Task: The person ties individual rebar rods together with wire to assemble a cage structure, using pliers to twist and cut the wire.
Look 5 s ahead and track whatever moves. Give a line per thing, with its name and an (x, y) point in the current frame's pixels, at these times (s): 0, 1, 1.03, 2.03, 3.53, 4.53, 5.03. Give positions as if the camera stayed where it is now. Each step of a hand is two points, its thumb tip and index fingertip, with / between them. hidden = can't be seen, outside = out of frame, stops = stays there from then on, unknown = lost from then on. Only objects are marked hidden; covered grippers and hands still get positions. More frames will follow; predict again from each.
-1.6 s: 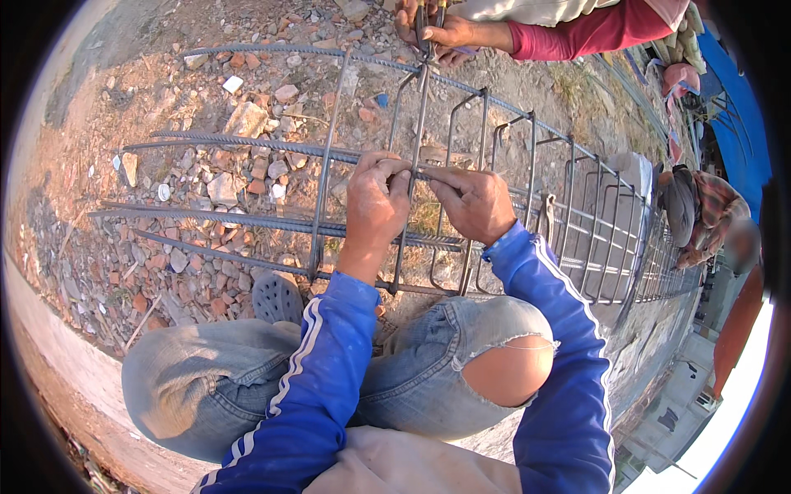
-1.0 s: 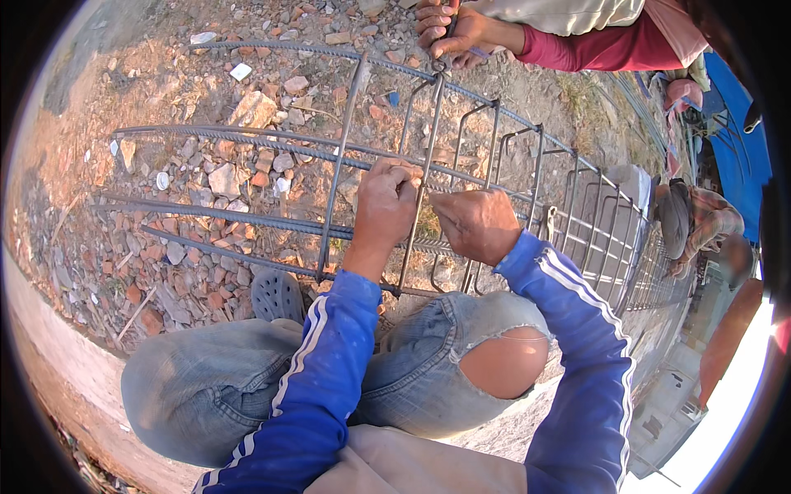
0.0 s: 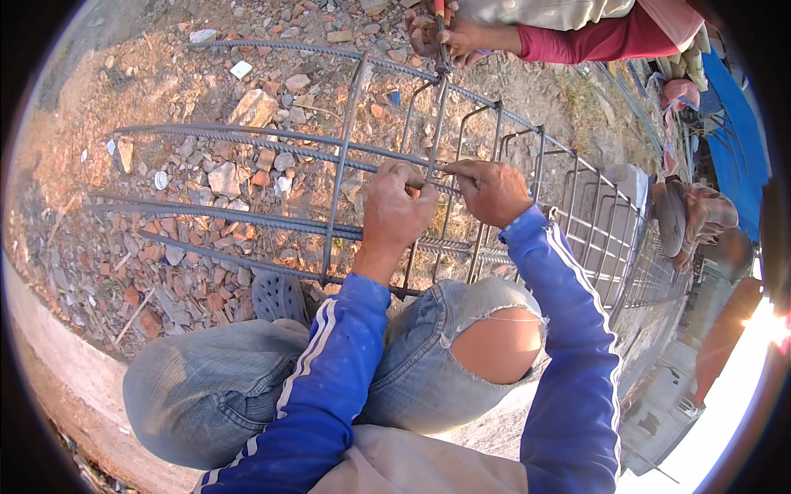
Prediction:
thin tie wire: (435, 177) (413, 173) (413, 173) (422, 173) (424, 182) (423, 175) (417, 158)
left hand: (424, 186)/(419, 184) (389, 173)/(387, 169) (390, 171)/(387, 169) (399, 192)/(393, 183) (437, 166)/(413, 189) (416, 176)/(402, 185) (425, 184)/(411, 172)
right hand: (456, 178)/(452, 172) (436, 180)/(439, 177) (436, 180)/(439, 176) (430, 169)/(437, 166) (418, 209)/(439, 186) (441, 182)/(454, 189) (433, 181)/(435, 173)

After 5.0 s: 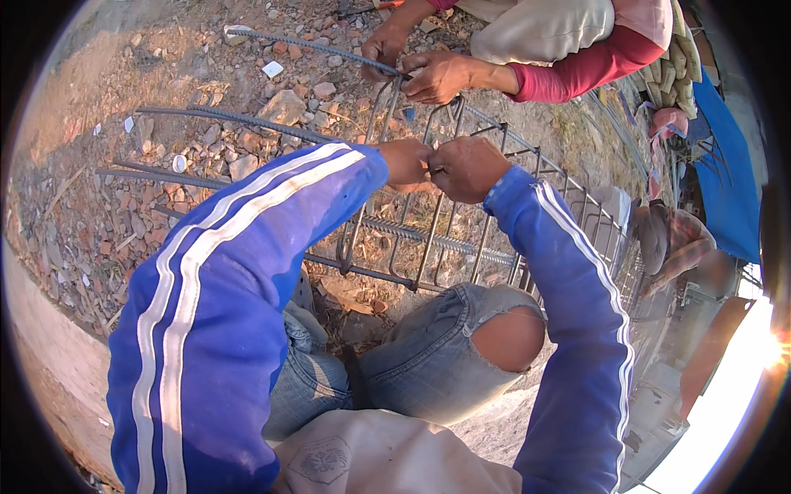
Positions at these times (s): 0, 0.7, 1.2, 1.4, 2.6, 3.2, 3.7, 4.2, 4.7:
steel pliers with orange-banded handles: hidden hidden (530, 254) (547, 248) (473, 176) (467, 183) (480, 198) (481, 197) (498, 223)
thin tie wire: (429, 168) (439, 184) (437, 190) stops
left hand: (433, 192)/(420, 181) (443, 179)/(422, 169) (549, 130)/(544, 169) (483, 204)/(487, 243) (475, 170)/(491, 153) (475, 186)/(495, 177) (467, 185)/(506, 177) (474, 183)/(492, 169) (490, 196)/(501, 206)
right hand: (442, 189)/(444, 182) (504, 217)/(504, 210) (514, 283)/(534, 266) (546, 281)/(553, 265) (524, 193)/(501, 159) (505, 212)/(486, 180) (547, 233)/(517, 206) (550, 227)/(512, 184) (532, 249)/(534, 232)

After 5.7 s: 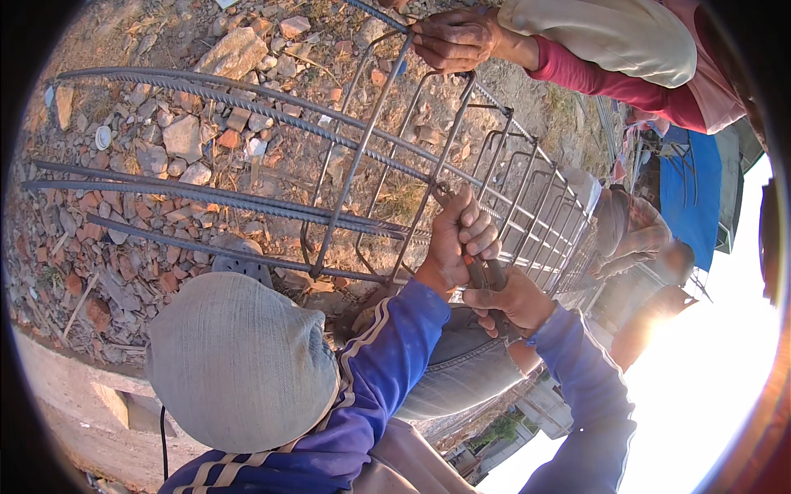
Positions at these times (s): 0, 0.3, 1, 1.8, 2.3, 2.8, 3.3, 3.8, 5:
steel pliers with orange-banded handles: (470, 247) (492, 224) (496, 221) (498, 203) (494, 226) (501, 213) (496, 217) (524, 215) (533, 276)
left hand: (460, 185)/(464, 220) (475, 174)/(486, 205) (485, 182)/(496, 198) (484, 177)/(496, 180) (482, 186)/(502, 197) (481, 171)/(499, 191) (504, 183)/(506, 208) (515, 179)/(527, 189) (548, 253)/(548, 232)
right hand: (466, 295)/(479, 302) (516, 268)/(525, 253) (525, 252)/(531, 225) (535, 225)/(538, 198) (511, 281)/(525, 279) (546, 245)/(557, 222) (530, 251)/(540, 243) (528, 278)/(526, 284) (532, 269)/(529, 257)

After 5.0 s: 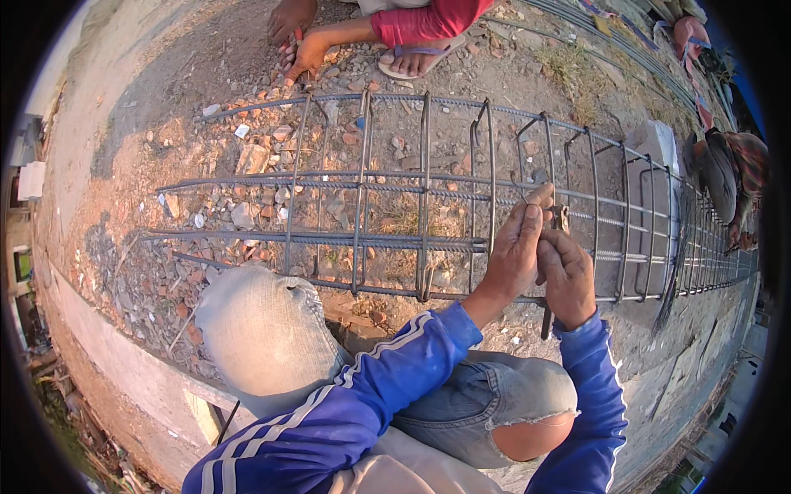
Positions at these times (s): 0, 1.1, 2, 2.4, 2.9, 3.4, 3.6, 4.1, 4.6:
thin tie wire: hidden (322, 185) (306, 186) (308, 186) (314, 182) (304, 173) (292, 180) (314, 180) (313, 178)
left hand: (535, 209)/(548, 190) (322, 213)/(317, 213) (283, 203)/(282, 198) (291, 207)/(284, 199) (288, 205)/(286, 203) (277, 176)/(279, 176) (258, 168)/(265, 159) (212, 289)/(202, 263) (223, 284)/(213, 261)
right hand: (546, 246)/(538, 233) (363, 166)/(351, 171) (319, 180)/(329, 175) (318, 176)/(328, 172) (322, 178)/(328, 174) (315, 175)/(324, 168) (296, 182)/(323, 181) (305, 179)/(334, 180) (308, 176)/(335, 178)

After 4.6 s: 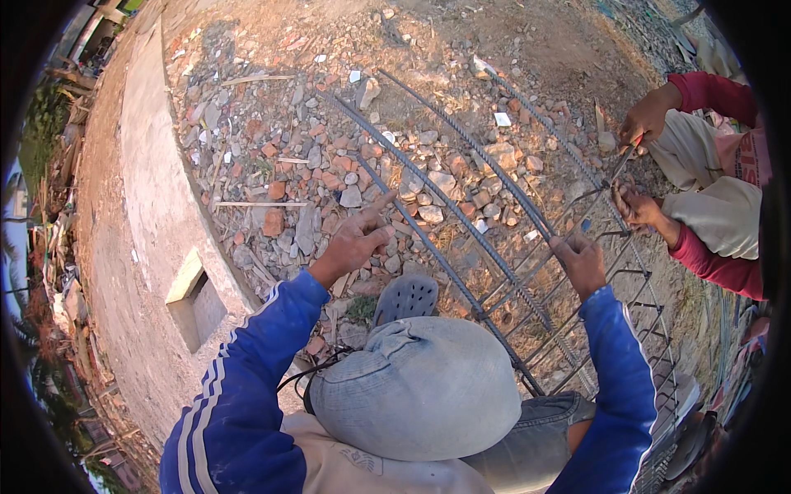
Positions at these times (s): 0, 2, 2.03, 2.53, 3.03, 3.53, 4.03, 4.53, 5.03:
steel pliers with orange-banded handles: hidden hidden hidden hidden hidden hidden (609, 372) (601, 373) (637, 330)
thin tie wire: (552, 243) (544, 244) (542, 242) (542, 247) (561, 250) (559, 260) (556, 248) stops
left hand: (389, 233)/(393, 199) (510, 259)/(510, 240) (513, 259)/(517, 234) (526, 262)/(527, 245) (555, 244)/(547, 252) (551, 246)/(537, 251) (540, 237)/(533, 222) (669, 333)/(654, 326) (636, 327)/(619, 323)
right hand: (554, 240)/(565, 261) (546, 243)/(542, 247) (545, 243)/(541, 246) (547, 247)/(540, 244) (556, 268)/(553, 270) (534, 304)/(545, 266) (608, 416)/(621, 407) (574, 382)/(598, 378) (640, 363)/(647, 365)

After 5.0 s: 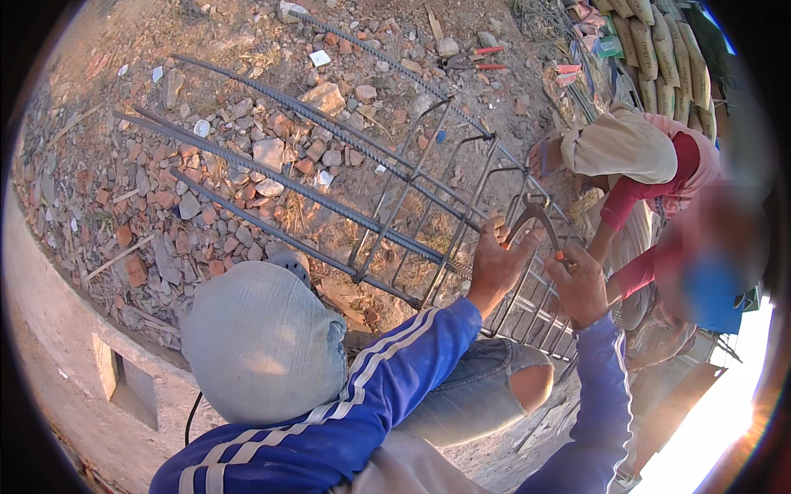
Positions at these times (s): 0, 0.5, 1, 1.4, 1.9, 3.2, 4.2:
steel pliers with orange-banded handles: (534, 235) (470, 187) (467, 182) (474, 206) (462, 201) (475, 218) (469, 194)
left hand: (532, 231)/(511, 228) (459, 168)/(485, 185) (474, 172)/(488, 184) (445, 171)/(491, 175) (433, 174)/(464, 164) (465, 175)/(477, 200) (462, 160)/(479, 185)
right hand: (549, 265)/(557, 263) (486, 187)/(497, 186) (535, 206)/(509, 159) (546, 256)/(536, 262) (533, 229)/(531, 230) (524, 252)/(523, 232) (534, 232)/(535, 201)

